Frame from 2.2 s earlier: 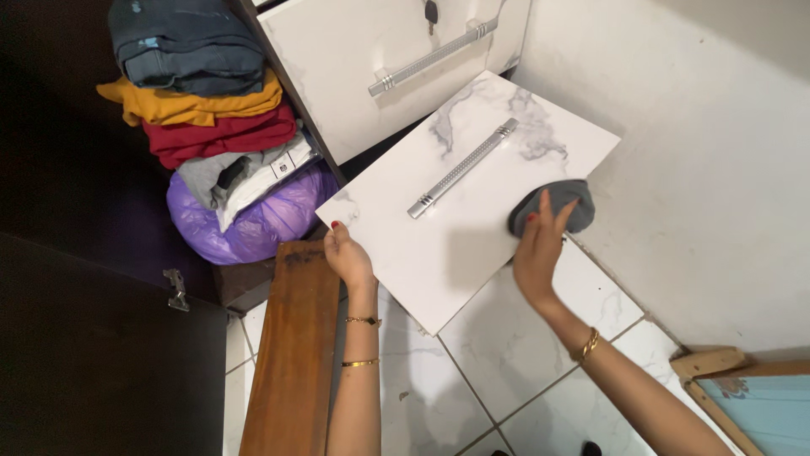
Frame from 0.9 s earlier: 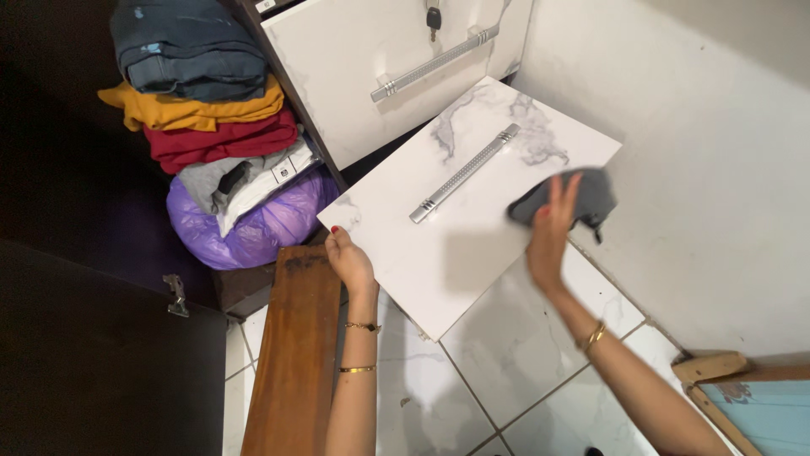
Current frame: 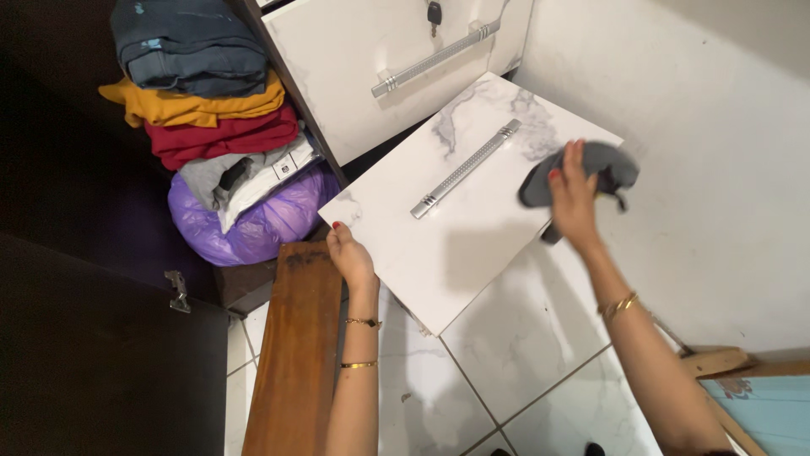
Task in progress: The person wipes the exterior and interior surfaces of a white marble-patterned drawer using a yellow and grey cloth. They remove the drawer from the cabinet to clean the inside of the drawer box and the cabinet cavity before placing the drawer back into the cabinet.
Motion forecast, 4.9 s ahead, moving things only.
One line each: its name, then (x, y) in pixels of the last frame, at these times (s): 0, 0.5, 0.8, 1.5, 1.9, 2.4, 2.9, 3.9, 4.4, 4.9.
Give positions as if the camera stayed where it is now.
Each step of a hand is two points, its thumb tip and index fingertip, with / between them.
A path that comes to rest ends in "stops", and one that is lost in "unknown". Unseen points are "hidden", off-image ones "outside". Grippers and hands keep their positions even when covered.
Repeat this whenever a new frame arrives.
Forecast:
wooden drawer with white marble-patterned front: (468, 200) (469, 198) (474, 195) (485, 191) (483, 191) (477, 195) (475, 191) stops
yellow and grey cloth: (580, 176) (559, 178) (502, 232) (397, 218) (389, 201) (383, 211) (421, 254) (564, 153) (521, 188) (519, 196)
left hand: (337, 224)/(348, 220) (337, 225)/(345, 218) (333, 227)/(349, 223) (366, 258)/(373, 242) (414, 312)/(364, 246) (423, 316)/(366, 253) (412, 307)/(381, 249) (410, 304)/(356, 238) stops
right hand: (556, 174)/(572, 144) (521, 198)/(525, 168) (467, 275)/(454, 238) (338, 244)/(321, 218) (325, 225)/(313, 201) (337, 248)/(318, 232) (391, 310)/(368, 285) (566, 121)/(538, 111) (553, 159)/(531, 143) (509, 218)/(495, 190)

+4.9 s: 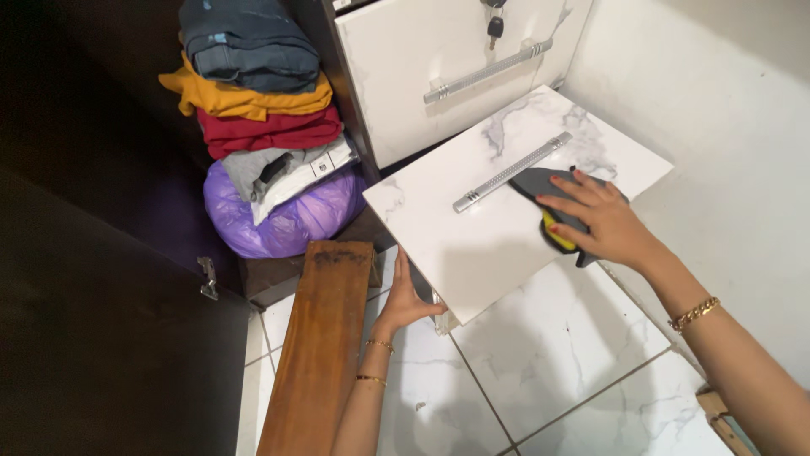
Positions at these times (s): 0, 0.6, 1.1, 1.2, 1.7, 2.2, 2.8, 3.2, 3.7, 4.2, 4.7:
yellow and grey cloth: (567, 209) (562, 210) (460, 260) (457, 266) (513, 232) (583, 178) (613, 163) (547, 203) (533, 228) (534, 228) (563, 178)
left hand: (446, 308)/(397, 239) (446, 309)/(398, 238) (447, 307)/(399, 242) (446, 307)/(412, 249) (452, 305)/(402, 236) (451, 304)/(405, 235) (452, 307)/(411, 238) stops
right hand: (555, 230)/(542, 201) (530, 197)/(549, 169) (423, 267)/(426, 233) (415, 287)/(405, 257) (501, 232)/(485, 214) (568, 166)/(566, 148) (590, 148)/(620, 123) (520, 191)/(542, 162) (512, 225)/(511, 202) (517, 226)/(510, 204) (546, 173)/(564, 152)

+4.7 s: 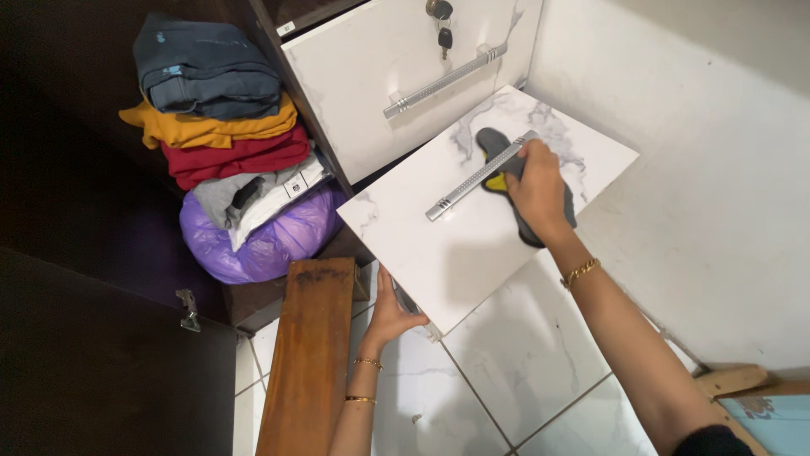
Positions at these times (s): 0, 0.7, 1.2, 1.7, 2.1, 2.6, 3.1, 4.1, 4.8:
wooden drawer with white marble-patterned front: (483, 206) (483, 206) (484, 207) (484, 206) (484, 207) (483, 213) (533, 229) (501, 255) (500, 238)
yellow and grey cloth: (523, 180) (579, 175) (560, 187) (444, 265) (546, 196) (543, 210) (589, 268) (599, 235) (588, 214)
left hand: (430, 318)/(386, 253) (429, 320)/(387, 252) (429, 319)/(386, 252) (430, 320)/(386, 252) (434, 323)/(386, 255) (371, 254)/(366, 235) (423, 268)/(409, 244) (454, 256)/(430, 210) (455, 246)/(449, 258)
right hand: (506, 176)/(520, 155) (566, 162)/(574, 143) (520, 188)/(539, 155) (441, 287)/(425, 257) (547, 200)/(546, 179) (539, 231)/(542, 205) (587, 282)/(596, 263) (600, 234)/(598, 216) (588, 207)/(584, 192)

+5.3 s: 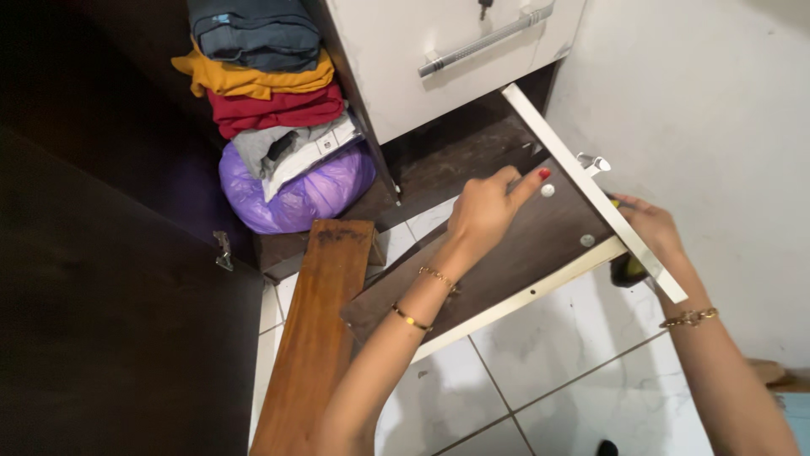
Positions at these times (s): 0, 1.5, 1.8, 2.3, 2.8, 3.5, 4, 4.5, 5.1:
wooden drawer with white marble-patterned front: (516, 234) (548, 190) (550, 191) (540, 179) (529, 183) (546, 180) (548, 190) stops
yellow and grey cloth: (625, 260) (639, 268) (634, 267) (631, 109) (524, 162) (491, 162) (486, 192) (513, 175) (510, 179)
left hand: (543, 174)/(518, 193) (541, 140)/(522, 133) (519, 141)/(505, 139) (507, 134)/(496, 123) (377, 162)/(390, 161) (397, 191)/(400, 181) (453, 276)/(402, 199) stops
right hand: (614, 211)/(609, 202) (629, 225)/(620, 230) (639, 225)/(629, 229) (633, 130)/(634, 100) (515, 158)/(500, 142) (488, 141)/(477, 133) (473, 189)/(455, 175) (529, 180)/(502, 168) (513, 191)/(514, 187)

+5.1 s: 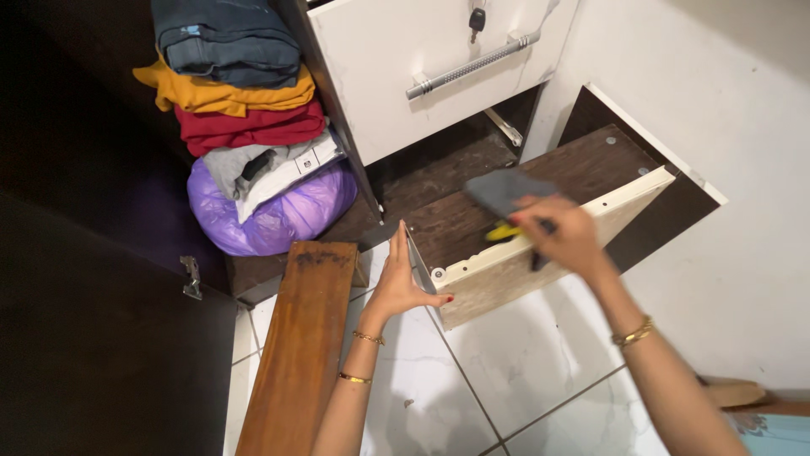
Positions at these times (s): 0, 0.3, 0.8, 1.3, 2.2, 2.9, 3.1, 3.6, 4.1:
yellow and grey cloth: (513, 206) (445, 243) (470, 241) (634, 174) (583, 190) (474, 225) (445, 234) (601, 159) (462, 242)
left hand: (451, 302)/(399, 220) (449, 302)/(402, 221) (448, 300)/(397, 219) (449, 301)/(398, 218) (446, 300)/(396, 218) (446, 300)/(408, 230) (445, 300)/(420, 250) (447, 298)/(399, 214) (444, 297)/(399, 214)
right hand: (517, 219)/(517, 215) (449, 257)/(444, 250) (467, 272)/(467, 259) (626, 197)/(628, 189) (586, 214)/(578, 201) (458, 245)/(445, 231) (421, 256)/(405, 249) (595, 160)/(596, 145) (455, 262)/(453, 241)

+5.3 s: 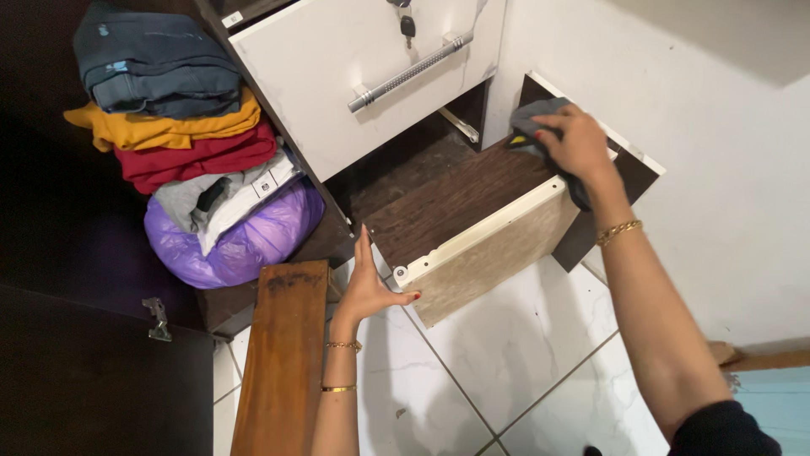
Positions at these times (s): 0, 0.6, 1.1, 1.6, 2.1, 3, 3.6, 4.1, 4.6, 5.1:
wooden drawer with white marble-patterned front: (504, 203) (505, 202) (507, 203) (507, 204) (502, 206) (426, 276) (472, 256) (478, 251) (469, 250) (462, 241)
yellow and grey cloth: (547, 133) (396, 228) (469, 197) (405, 252) (407, 251) (503, 185) (589, 176) (596, 183) (578, 207) (598, 153)
left hand: (419, 299)/(360, 224) (418, 298)/(373, 230) (420, 300)/(361, 224) (420, 300)/(374, 226) (413, 307)/(360, 235) (417, 335)/(333, 239) (476, 293)/(410, 199) (495, 277)/(435, 188) (389, 338)/(329, 236) (390, 332)/(318, 248)
right hand: (540, 135)/(536, 120) (389, 239)/(372, 228) (475, 202)/(468, 191) (409, 284)/(396, 266) (413, 254)/(415, 240) (543, 156)/(531, 171) (620, 151)/(604, 161) (626, 158)/(606, 163) (602, 174)/(586, 170) (643, 144)/(628, 147)

